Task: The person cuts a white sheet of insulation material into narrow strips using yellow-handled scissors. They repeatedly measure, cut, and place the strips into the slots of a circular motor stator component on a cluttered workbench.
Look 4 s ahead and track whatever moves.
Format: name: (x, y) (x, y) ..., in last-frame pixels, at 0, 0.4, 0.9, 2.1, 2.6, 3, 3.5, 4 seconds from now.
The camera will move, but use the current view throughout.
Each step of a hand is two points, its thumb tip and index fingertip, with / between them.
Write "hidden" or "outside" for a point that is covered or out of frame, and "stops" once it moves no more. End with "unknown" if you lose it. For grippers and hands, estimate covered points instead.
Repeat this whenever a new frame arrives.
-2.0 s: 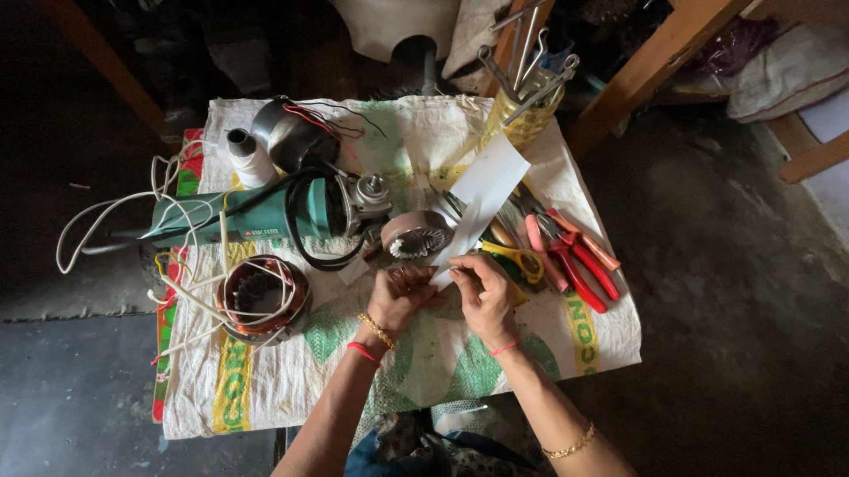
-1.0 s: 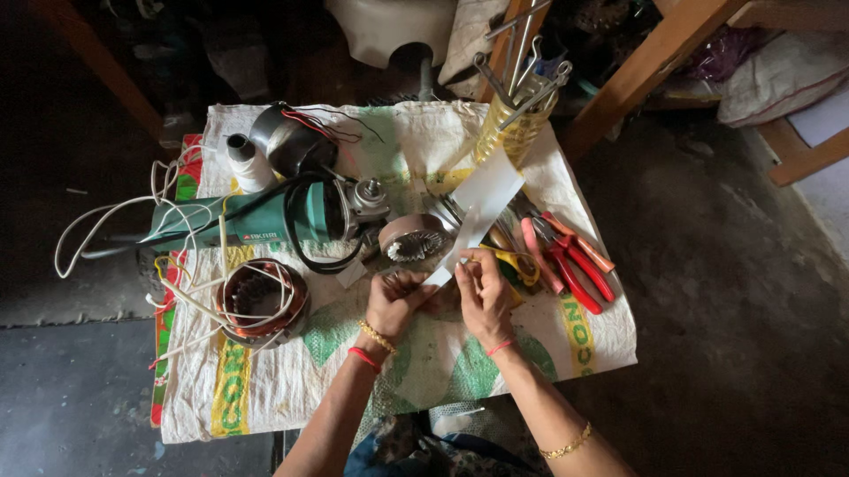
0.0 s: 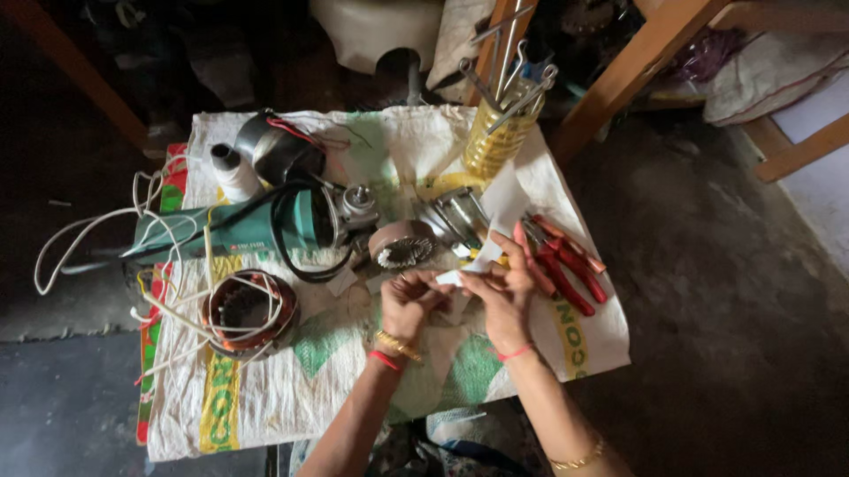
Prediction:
white insulation sheet: (501, 215) (519, 218) (521, 215) (534, 219) (497, 227) (497, 224) (498, 227) (499, 231)
yellow-handled scissors: (480, 254) (480, 254) (480, 254) (480, 254) (480, 254) (498, 285) (521, 347) (548, 383)
right hand: (466, 280)/(497, 234) (463, 267)/(473, 249) (460, 265)/(474, 247) (475, 265)/(483, 245) (523, 263)/(525, 251) (498, 291)/(509, 258) (556, 362)/(535, 315) (563, 385)/(546, 370)

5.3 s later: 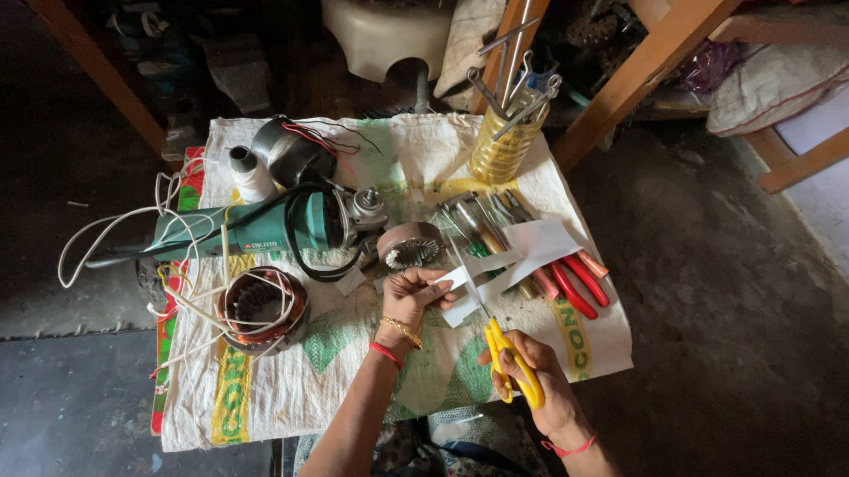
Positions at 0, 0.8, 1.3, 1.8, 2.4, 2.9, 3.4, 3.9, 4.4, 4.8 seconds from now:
white insulation sheet: (527, 252) (537, 261) (526, 255) (526, 253) (529, 256) (533, 261) (533, 261) (545, 248) (526, 237) (525, 222)
yellow-handled scissors: (497, 338) (500, 340) (496, 340) (496, 340) (495, 341) (501, 330) (473, 324) (477, 331) stops
small white insulation strip: hidden hidden hidden hidden hidden (455, 285) (390, 278) hidden hidden hidden
left hand: (444, 284)/(443, 275) (446, 284)/(445, 279) (447, 286)/(446, 278) (447, 286)/(447, 278) (449, 288)/(448, 281) (450, 286)/(450, 280) (381, 284)/(375, 283) (418, 286)/(414, 284) (447, 290)/(443, 292) (443, 282)/(440, 286)
right hand: (504, 350)/(490, 358) (507, 350)/(499, 358) (504, 347)/(492, 356) (507, 349)/(486, 350) (498, 347)/(492, 358) (488, 332)/(500, 334) (482, 332)/(490, 310) (499, 277)/(494, 268) (489, 274)/(492, 269) (483, 256)/(488, 251)

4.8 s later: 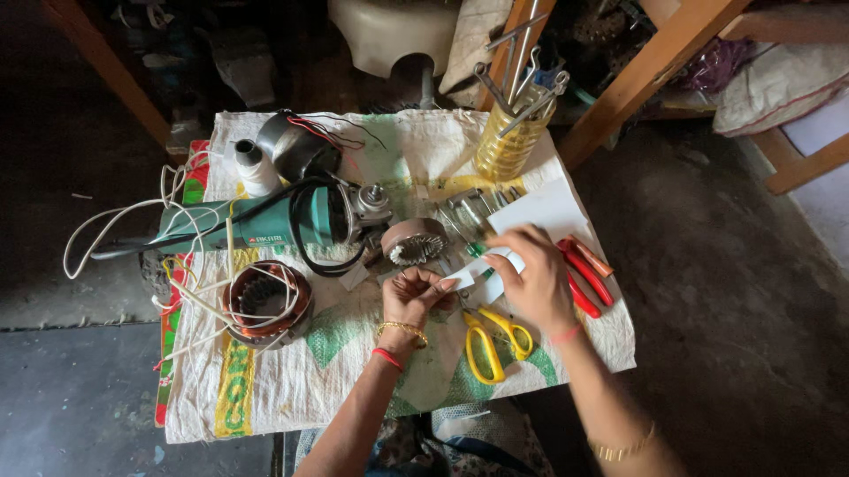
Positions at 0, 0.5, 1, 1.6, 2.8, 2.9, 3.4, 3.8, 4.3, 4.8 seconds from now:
white insulation sheet: (533, 223) (504, 230) (510, 229) (535, 240) (513, 231) (513, 231) (514, 230) (514, 230) (546, 207) (547, 293)
left hand: (448, 282)/(445, 286) (450, 281)/(447, 286) (452, 290)/(447, 283) (445, 283)/(443, 275) (454, 288)/(449, 279) (455, 288)/(450, 280) (448, 275)/(450, 277) (457, 282)/(454, 283) (466, 264)/(462, 263) (447, 280)/(441, 274)
right hand: (490, 256)/(494, 251) (470, 279)/(474, 280) (469, 277)/(465, 278) (469, 276)/(461, 275) (473, 273)/(470, 273) (472, 272)/(470, 271) (474, 271)/(472, 269) (472, 273)/(470, 270) (526, 248)/(527, 238) (492, 268)/(480, 261)

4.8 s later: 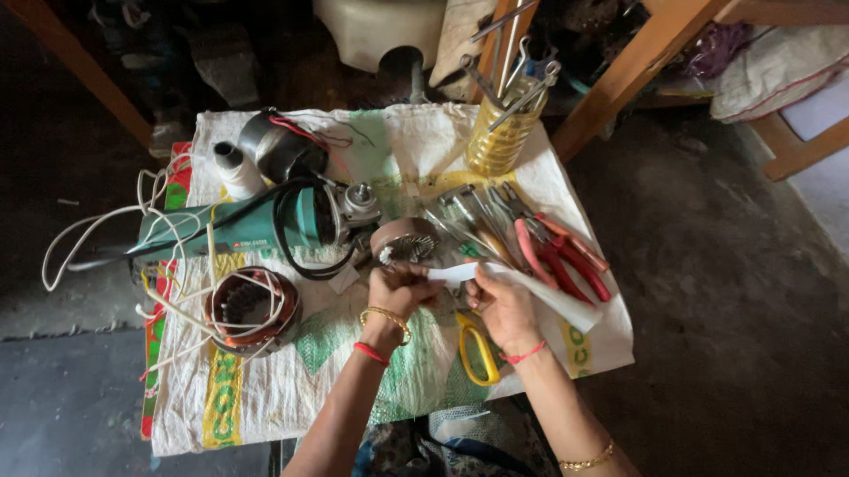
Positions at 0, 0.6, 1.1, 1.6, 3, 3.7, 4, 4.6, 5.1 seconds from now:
white insulation sheet: (537, 291) (501, 296) (498, 284) (504, 289) (506, 301) (522, 307) (520, 310) (519, 312) (509, 300)
right hand: (481, 267)/(469, 260) (475, 264)/(471, 263) (461, 282)/(468, 263) (463, 279)/(470, 269) (465, 284)/(478, 269) (464, 281)/(472, 271) (464, 277)/(470, 271) (458, 282)/(463, 277) (462, 266)/(455, 273)

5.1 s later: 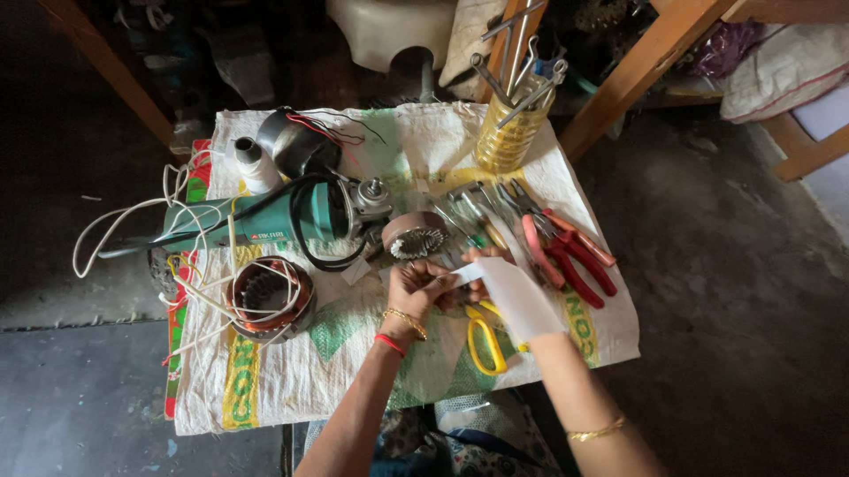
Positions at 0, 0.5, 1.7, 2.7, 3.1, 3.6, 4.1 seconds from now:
white insulation sheet: (515, 291) (526, 255) (512, 256) (513, 265) stops
yellow-handled scissors: (480, 321) (480, 321) (557, 369) (497, 339) stops
right hand: (469, 258)/(462, 265) (518, 263)/(506, 286) (552, 384)/(552, 373) (500, 339)/(500, 355) (502, 340)/(499, 356) (502, 341)/(489, 348) (506, 341)/(487, 346)

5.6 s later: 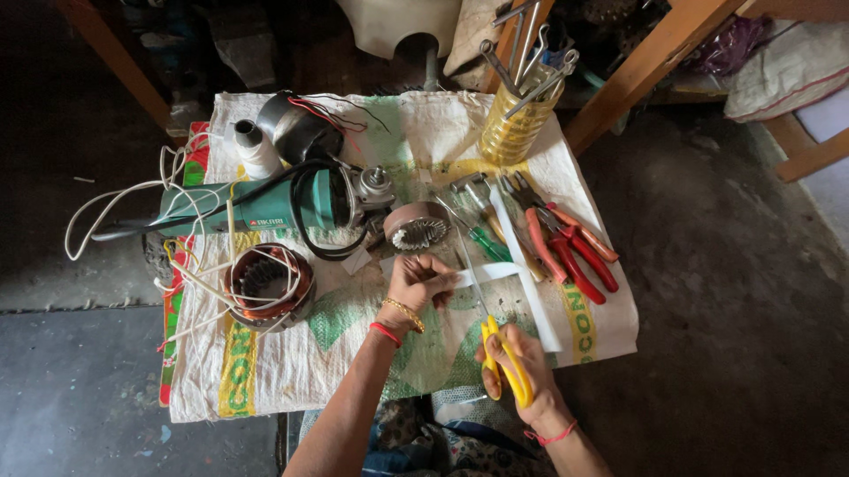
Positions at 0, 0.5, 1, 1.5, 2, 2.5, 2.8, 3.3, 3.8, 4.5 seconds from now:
white insulation sheet: (524, 272) (521, 277) (521, 278) (509, 243) (509, 243) (509, 243) (509, 243) (522, 261) (509, 270) (487, 275)
yellow-handled scissors: (492, 335) (491, 331) (489, 328) (506, 282) (470, 294) (478, 293) (486, 293) (483, 303) stops
small white insulation strip: hidden hidden hidden (458, 268) (455, 269) (416, 271) stops
left hand: (454, 275)/(449, 279) (456, 277)/(449, 281) (457, 278)/(451, 281) (453, 268)/(450, 272) (452, 274)/(444, 270) (411, 274)/(404, 268) (413, 277)/(399, 279) (400, 265)/(400, 261) (402, 266)/(403, 261) (410, 268)/(409, 266)
right hand: (491, 336)/(496, 351) (491, 330)/(500, 345) (489, 327)/(484, 339) (497, 277)/(496, 291) (477, 304)/(486, 278) (506, 295)/(494, 284) (508, 287)/(501, 287) (531, 291)/(537, 270) (523, 280)/(520, 263) (503, 284)/(511, 290)

